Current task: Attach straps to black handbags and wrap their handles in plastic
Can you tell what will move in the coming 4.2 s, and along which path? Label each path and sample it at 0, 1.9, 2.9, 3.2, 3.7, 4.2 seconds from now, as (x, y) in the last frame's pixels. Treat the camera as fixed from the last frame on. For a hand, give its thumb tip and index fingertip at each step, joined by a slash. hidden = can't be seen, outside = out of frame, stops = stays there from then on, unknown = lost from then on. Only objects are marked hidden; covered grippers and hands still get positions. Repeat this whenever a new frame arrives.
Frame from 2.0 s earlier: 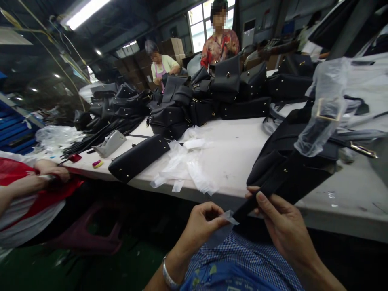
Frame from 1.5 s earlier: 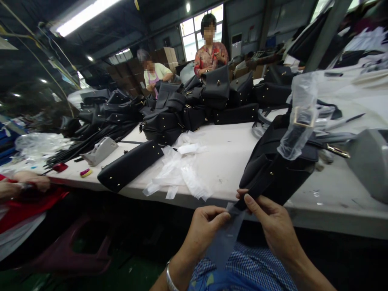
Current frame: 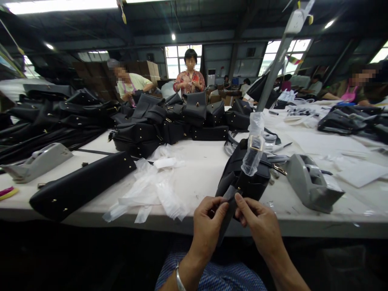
black handbag with plastic-wrapped handle: (244, 174) (248, 182) (245, 183) (245, 180) stops
clear plastic sleeve: (226, 209) (232, 204) (231, 205) (231, 206) (234, 210) (234, 210)
left hand: (226, 204)/(228, 202) (238, 210)/(229, 199) (236, 210)/(231, 200) (235, 213)/(236, 201) (235, 217)/(239, 205) (237, 217)/(238, 212)
right hand: (235, 197)/(238, 217) (332, 174)/(328, 181) (269, 215)/(263, 220) (232, 200)/(231, 211) (234, 205)/(237, 219) (238, 206)/(238, 219)

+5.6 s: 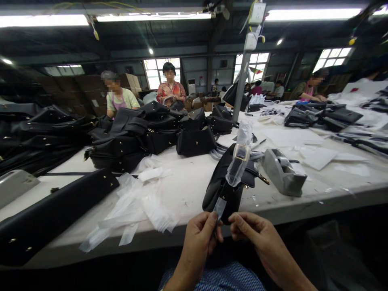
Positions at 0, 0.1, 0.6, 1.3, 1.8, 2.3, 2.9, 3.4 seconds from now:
right hand: (233, 217)/(227, 220) (230, 216)/(228, 222) (220, 207)/(225, 222) (224, 211)/(220, 217) (228, 217)/(222, 219) (220, 213)/(216, 212) (217, 218)/(211, 210) (227, 218)/(222, 211)

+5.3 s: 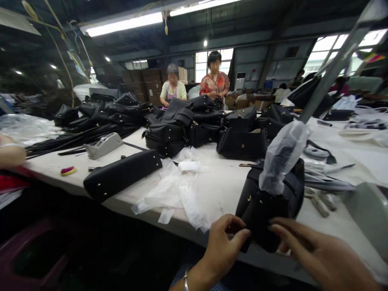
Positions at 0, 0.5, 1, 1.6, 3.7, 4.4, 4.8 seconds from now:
black handbag with plastic-wrapped handle: (271, 202) (277, 196) (278, 198) (279, 198) hidden (285, 200) (284, 200)
clear plastic sleeve: hidden hidden hidden (206, 215) (224, 201) (229, 251) (217, 254)
left hand: (248, 232)/(247, 230) (194, 207)/(200, 201) (183, 191)/(191, 189) (198, 216)/(208, 204) (237, 200)/(226, 195) (239, 241)/(237, 240) (228, 253)/(222, 248)

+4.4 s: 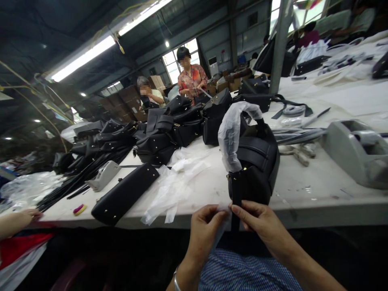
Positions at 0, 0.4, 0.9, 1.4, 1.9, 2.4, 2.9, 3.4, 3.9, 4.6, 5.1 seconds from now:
black handbag with plastic-wrapped handle: (253, 166) (253, 166) (252, 165) (252, 168) (250, 162) (247, 164) (246, 166) (244, 169) (245, 166) (252, 170) (252, 170)
clear plastic sleeve: (221, 224) (213, 230) (213, 247) (215, 251) (231, 218) (235, 204) (235, 196) (234, 196) (232, 214) (236, 197) (236, 197)
left hand: (227, 213)/(227, 213) (222, 226)/(217, 224) (218, 237)/(218, 234) (221, 234)/(222, 231) (230, 195)/(234, 196) (231, 182)/(235, 184) (233, 196)/(235, 196) (232, 210)/(237, 199) (221, 221)/(227, 215) (240, 203)/(237, 198) (240, 203)/(237, 199)
right hand: (230, 206)/(237, 220) (234, 205)/(229, 210) (233, 201)/(229, 197) (230, 201)/(226, 198) (240, 191)/(242, 212) (235, 186)/(239, 194) (236, 187)/(241, 197) (235, 192)/(237, 205) (234, 191)/(245, 210) (379, 150)/outside outside

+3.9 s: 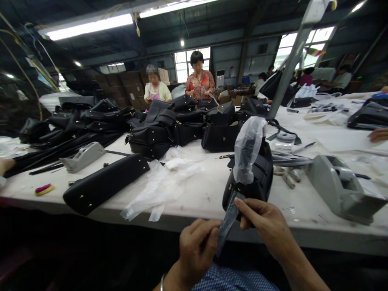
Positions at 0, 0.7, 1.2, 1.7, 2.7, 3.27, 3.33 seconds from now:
black handbag with plastic-wrapped handle: (249, 176) (244, 183) (244, 185) (243, 185) (249, 179) stops
clear plastic sleeve: (228, 221) (232, 206) (232, 205) (232, 205) stops
left hand: (215, 227)/(222, 222) (237, 212)/(231, 207) (236, 212)/(231, 208) (236, 211)/(231, 209) (229, 209)/(234, 221) (232, 210)/(235, 225) (233, 212)/(236, 227)
right hand: (234, 199)/(240, 220) (359, 186)/(367, 175) (385, 176)/(371, 183) (370, 215)/(369, 217) (238, 209)/(232, 214) (237, 207)/(230, 204) (236, 208)/(229, 205)

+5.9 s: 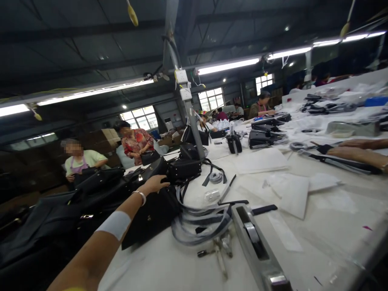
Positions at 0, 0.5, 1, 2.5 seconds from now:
black handbag with open flap: (152, 218) (155, 216) (163, 284) outside
black strap in plastic sleeve: (258, 211) (258, 211) (258, 211) (213, 204)
left hand: (171, 181)/(171, 178) (148, 211)/(146, 207) outside outside

